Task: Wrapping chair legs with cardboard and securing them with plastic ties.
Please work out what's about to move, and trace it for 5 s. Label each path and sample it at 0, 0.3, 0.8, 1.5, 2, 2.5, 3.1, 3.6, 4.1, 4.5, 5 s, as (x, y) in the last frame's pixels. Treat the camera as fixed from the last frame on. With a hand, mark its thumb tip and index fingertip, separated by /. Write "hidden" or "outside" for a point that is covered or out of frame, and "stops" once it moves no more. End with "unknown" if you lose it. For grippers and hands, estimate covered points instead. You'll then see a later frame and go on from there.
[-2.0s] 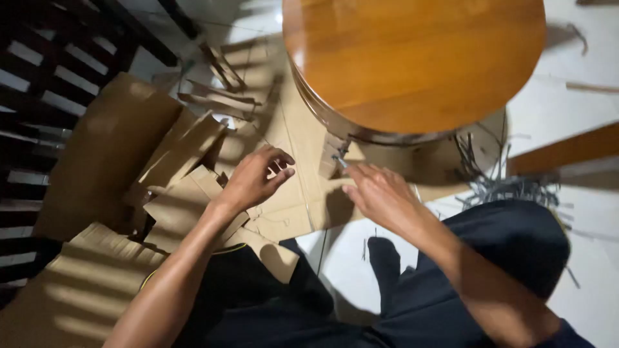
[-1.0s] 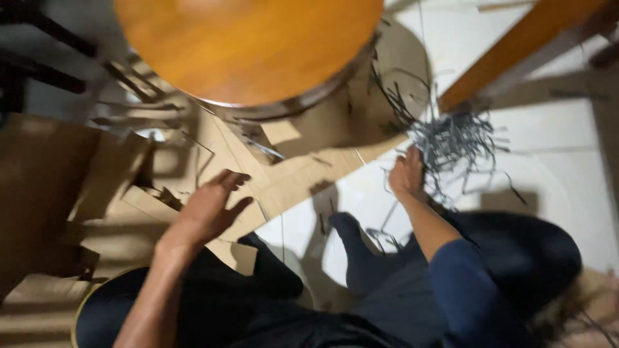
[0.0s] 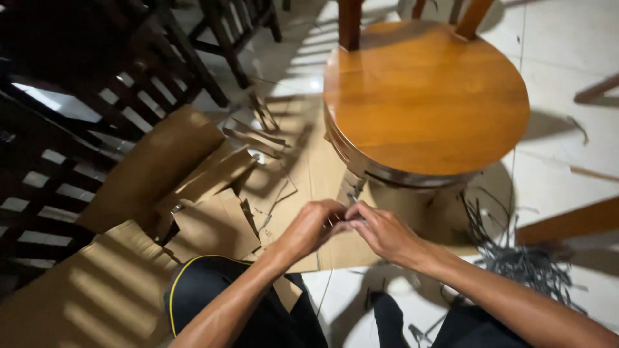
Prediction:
grey plastic tie: (344, 221) (330, 209) (319, 203) (328, 204) (323, 200) stops
left hand: (347, 226)/(349, 219) (321, 211)/(319, 209) (320, 213)/(320, 206) (319, 204)/(316, 208) (311, 201)/(307, 206) stops
right hand: (354, 226)/(349, 219) (346, 213)/(346, 214) (326, 211)/(327, 214) (338, 208)/(339, 208) (334, 209)/(333, 204) (336, 206)/(337, 203) stops

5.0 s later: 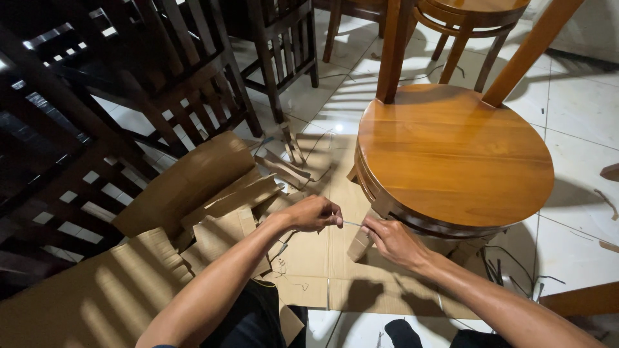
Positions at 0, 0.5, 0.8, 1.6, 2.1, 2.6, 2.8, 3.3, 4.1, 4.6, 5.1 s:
left hand: (341, 224)/(335, 230) (344, 226)/(338, 231) (338, 222)/(334, 228) (336, 222)/(334, 230) (336, 222)/(334, 229) (326, 219)/(324, 224) (324, 219)/(322, 215) (349, 235)/(350, 228) (349, 237)/(350, 236) stops

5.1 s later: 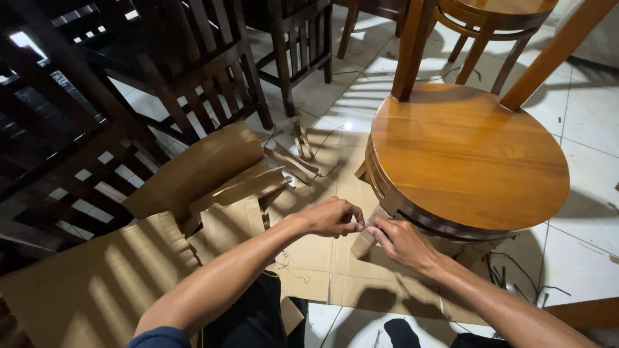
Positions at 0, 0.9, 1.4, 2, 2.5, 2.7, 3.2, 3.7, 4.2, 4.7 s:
grey plastic tie: (366, 227) (363, 222) (363, 224) (363, 215) (362, 225) (390, 263) (390, 260) (384, 247) (382, 243) (380, 238)
left hand: (359, 229)/(356, 229) (356, 222)/(352, 225) (361, 227)/(357, 230) (355, 213)/(350, 216) (339, 215)/(336, 215) (321, 220)/(322, 217) (375, 248)/(366, 225) (387, 245)/(368, 221) (367, 234)/(364, 222) (375, 216)/(380, 220)
right hand: (373, 231)/(375, 232) (373, 229)/(375, 229) (370, 230)/(365, 218) (378, 229)/(371, 218) (389, 243)/(384, 240) (419, 278)/(423, 280) (398, 258)/(399, 256) (377, 249)/(383, 254) (372, 246)/(383, 251) (371, 241)/(384, 246)

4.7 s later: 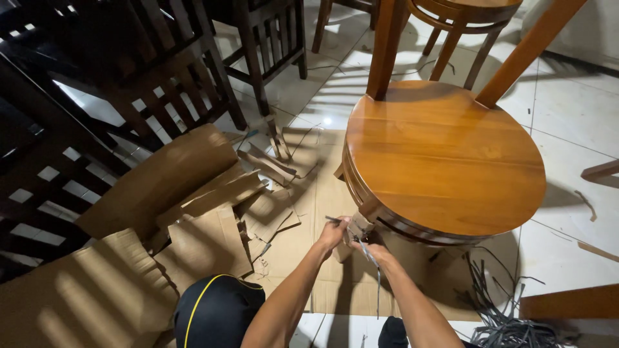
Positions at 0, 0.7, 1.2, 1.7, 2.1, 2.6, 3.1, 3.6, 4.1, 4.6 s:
grey plastic tie: (356, 240) (350, 241) (352, 251) (350, 251) (350, 253) (349, 253) (350, 255) (350, 257) (348, 255) (351, 244)
left hand: (349, 219)/(354, 222) (341, 234)/(341, 233) (344, 245)/(345, 249) (343, 249)/(349, 249) (348, 250)/(349, 252) (345, 252)/(348, 254) (349, 257)/(351, 259) (349, 262)/(351, 263) (349, 264)/(353, 263) (339, 260)/(345, 262)
right hand: (348, 243)/(362, 246) (362, 251)/(361, 248) (363, 255)/(357, 254) (357, 258)/(353, 257) (357, 254)/(354, 255) (362, 252)/(354, 251) (365, 248)/(356, 251) (359, 245)/(350, 248) (350, 243)/(346, 247) (354, 244)/(354, 254)

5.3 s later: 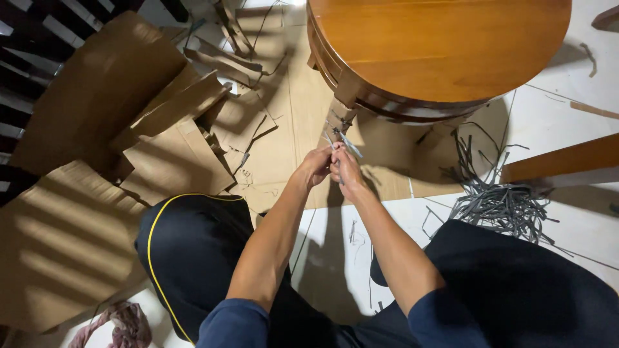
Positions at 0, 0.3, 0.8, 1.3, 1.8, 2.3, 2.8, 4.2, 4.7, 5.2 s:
grey plastic tie: (332, 150) (334, 157) (332, 162) (332, 163) (326, 153) (323, 144) (319, 142) (329, 147) (334, 137) (327, 136)
left hand: (335, 145)/(342, 151) (335, 147)/(339, 144) (334, 145)/(339, 142) (328, 143)/(332, 143) (324, 147)/(325, 150) (320, 142)/(320, 142) (320, 141)/(321, 136) (321, 141)/(316, 141) (322, 140)/(319, 135) (327, 136)/(320, 133)
right hand: (334, 154)/(331, 161) (332, 156)/(331, 163) (327, 162)/(329, 164) (327, 161)/(329, 164) (332, 159)/(326, 159) (329, 139)/(327, 144) (332, 137)/(337, 139) (357, 140)/(357, 141) (361, 142)/(369, 140) (340, 140)/(351, 135)

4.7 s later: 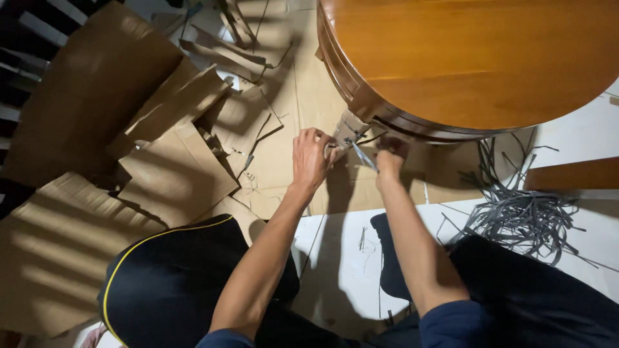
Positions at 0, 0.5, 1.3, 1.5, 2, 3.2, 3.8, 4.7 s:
left hand: (336, 151)/(333, 145) (342, 149)/(335, 146) (343, 147)/(342, 147) (344, 145)/(343, 145) (345, 146)/(343, 147) (344, 151)/(343, 147) (335, 143)/(333, 139) (224, 71)/(221, 58)
right hand: (377, 150)/(385, 146) (355, 152)/(368, 147) (348, 147)/(347, 149) (345, 156)/(345, 157) (345, 146)/(349, 148) (347, 145)/(346, 144) (363, 149)/(365, 146) (424, 180)/(424, 170)

